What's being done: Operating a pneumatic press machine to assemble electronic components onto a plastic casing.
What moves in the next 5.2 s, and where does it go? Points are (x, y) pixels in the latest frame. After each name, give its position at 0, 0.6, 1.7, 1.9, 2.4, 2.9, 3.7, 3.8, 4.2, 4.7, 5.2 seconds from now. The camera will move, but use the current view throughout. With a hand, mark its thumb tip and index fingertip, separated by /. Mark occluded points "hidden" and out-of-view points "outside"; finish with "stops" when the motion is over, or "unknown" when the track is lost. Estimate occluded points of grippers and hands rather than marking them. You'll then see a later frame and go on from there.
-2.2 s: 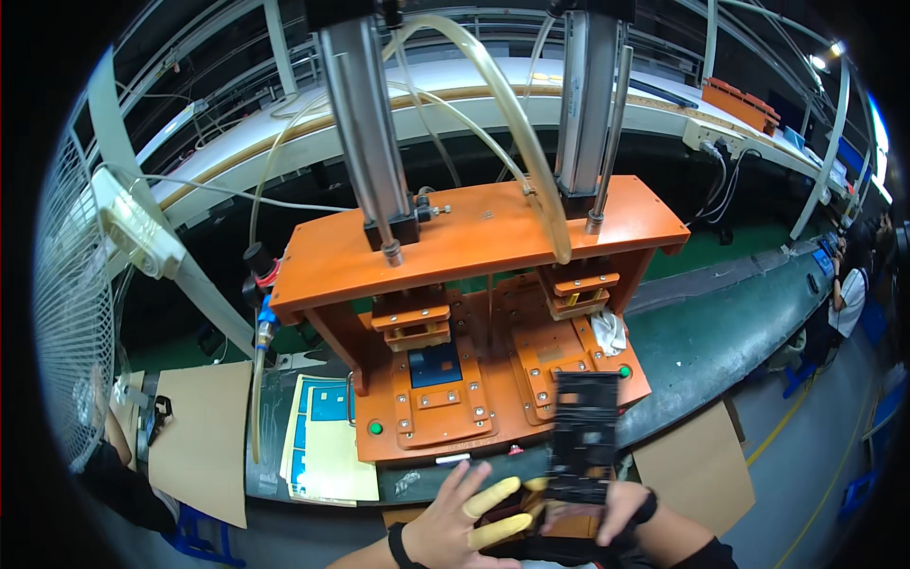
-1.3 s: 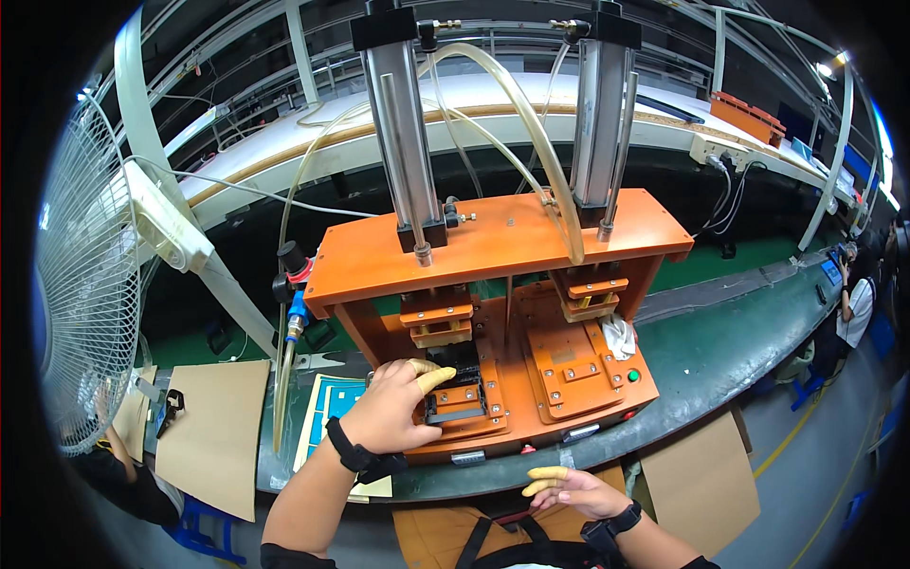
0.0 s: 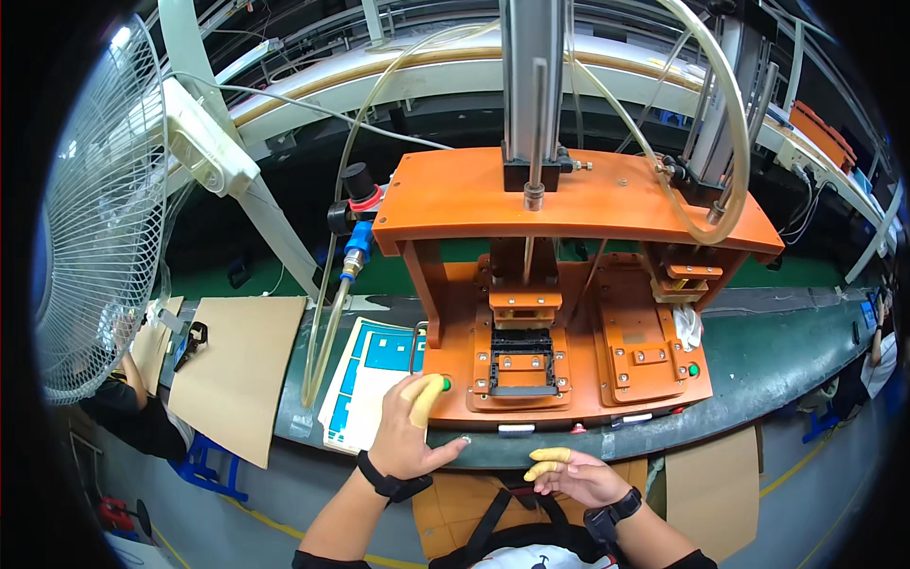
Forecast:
black plastic casing: (522, 361) (522, 361) (522, 361) (522, 361) (522, 361) (522, 361) (522, 361) (522, 361) (561, 342) (764, 336) hidden
blue adhesive film: (388, 350) (388, 350) (374, 439) (370, 453) (520, 475) (524, 484) (506, 463) (492, 466) (464, 388) (506, 334) (494, 341)
pale yellow backing sheet: (375, 394) (381, 406) (385, 487) (398, 486) (531, 503) (657, 520) hidden hidden hidden hidden hidden
left hand: (462, 445)/(442, 386) (421, 471)/(414, 452) (422, 538)/(420, 534) (435, 520)/(413, 497) (499, 510)/(496, 496) (468, 462)/(474, 452) (453, 457)/(451, 449) (431, 443)/(430, 435) (420, 359)/(423, 358) (469, 291)/(470, 272) (417, 312)/(411, 295)
right hand: (568, 468)/(533, 457) (542, 468)/(508, 459) (413, 466)/(404, 466) (429, 479)/(416, 470) (542, 517)/(526, 504) (662, 525)/(660, 518) (618, 457)/(626, 425) (553, 423)/(562, 388) (617, 378)/(620, 359) (790, 384)/(785, 378) (711, 278)/(699, 277)

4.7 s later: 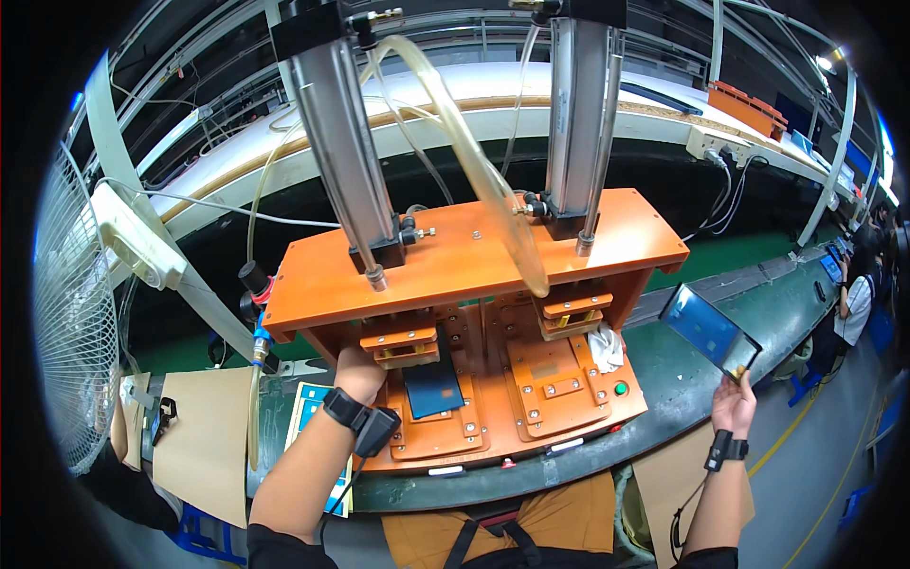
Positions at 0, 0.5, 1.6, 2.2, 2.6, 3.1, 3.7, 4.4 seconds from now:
black plastic casing: hidden hidden (643, 249) (653, 425) (487, 456) (426, 406) (431, 406) (424, 397)
left hand: (389, 348)/(387, 330) (346, 374)/(340, 357) (366, 419)/(356, 391) (475, 531)/(468, 492) (482, 546)/(489, 504) (428, 449)/(421, 398) (432, 466)/(418, 403) (400, 482)/(375, 443)
right hand: (747, 371)/(739, 366) (645, 283)/(633, 284) (648, 262)/(669, 246) (650, 515)/(608, 464) (541, 527)/(477, 492) (672, 437)/(646, 428) (653, 374)/(634, 371) (651, 382)/(626, 374)

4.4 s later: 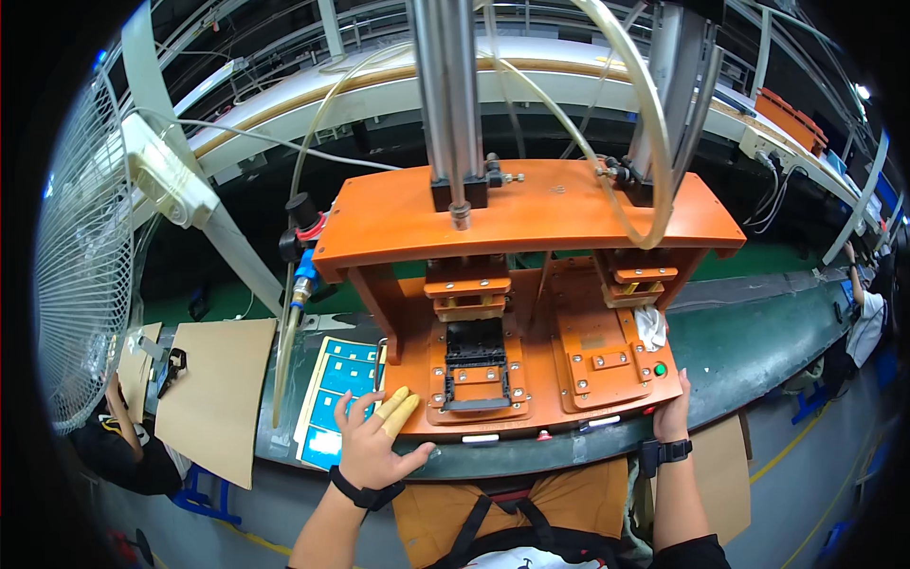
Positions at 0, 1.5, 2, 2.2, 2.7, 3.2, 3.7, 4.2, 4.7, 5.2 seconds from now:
black plastic casing: (476, 361) (476, 361) (476, 361) (476, 361) (476, 361) (505, 349) (734, 361) (684, 296) hidden hidden
blue adhesive film: (323, 447) (346, 451) (311, 443) (261, 440) (377, 474) (457, 434) (479, 366) (463, 336) (463, 343) (477, 342)
left hand: (430, 446)/(409, 403) (391, 479)/(377, 467) (286, 448)/(288, 446) (227, 454)/(233, 448) (326, 473)/(326, 469) (403, 391)/(406, 390) (449, 322)/(448, 299) (437, 288)/(434, 275) (447, 298)/(447, 281) (453, 333)/(454, 307)
right hand: (683, 371)/(659, 359) (396, 470)/(394, 474) (394, 469)/(393, 475) (394, 466)/(393, 472) (500, 420)/(497, 400) (562, 384)/(546, 359) (778, 387)/(776, 378) (693, 306)/(685, 305) (680, 319)/(670, 318) (681, 373)/(674, 356)

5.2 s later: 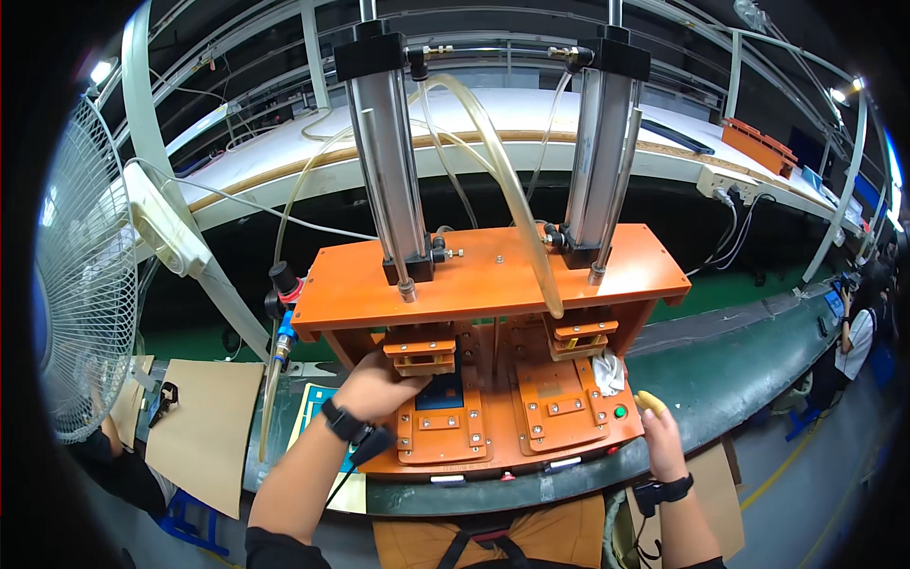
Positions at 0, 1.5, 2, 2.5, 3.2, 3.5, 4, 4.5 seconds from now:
left hand: (419, 383)/(420, 359) (354, 451)/(354, 422) stops

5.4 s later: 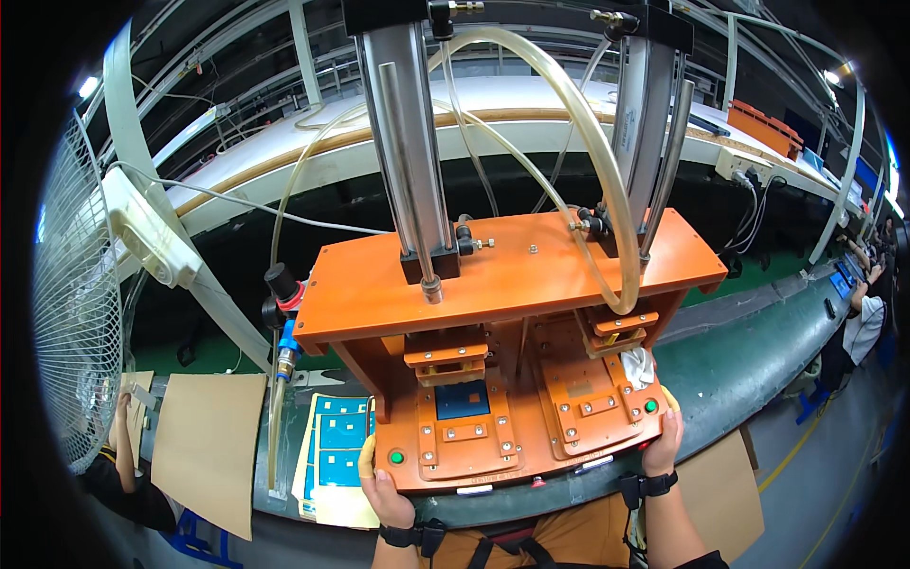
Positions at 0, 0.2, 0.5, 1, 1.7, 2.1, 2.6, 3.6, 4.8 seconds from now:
left hand: (380, 470)/(374, 439) (380, 470)/(374, 440) (376, 469)/(371, 439) (375, 470)/(370, 439) (370, 471)/(366, 438) (369, 471)/(365, 438) (370, 469)/(365, 437) (371, 469)/(368, 430) (355, 482)/(359, 452)

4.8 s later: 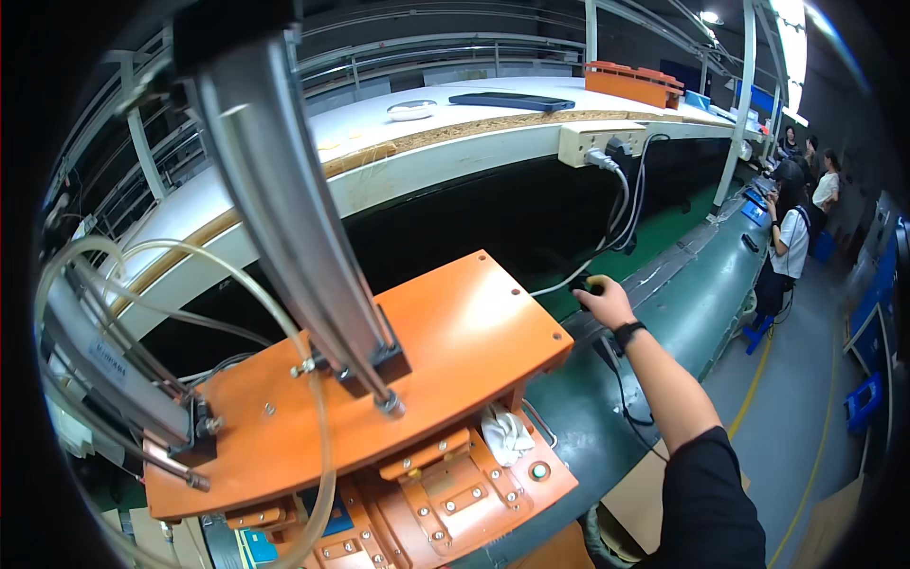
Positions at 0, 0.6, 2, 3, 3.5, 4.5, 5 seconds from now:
black plastic casing: (583, 284) (608, 547) (323, 563) outside outside outside outside
left hand: outside/(289, 556) outside/(287, 567) outside/(326, 529) outside outside outside (288, 528)/(289, 511)
right hand: (575, 289)/(586, 282) outside/(572, 567) outside outside outside outside (573, 518)/(551, 515)

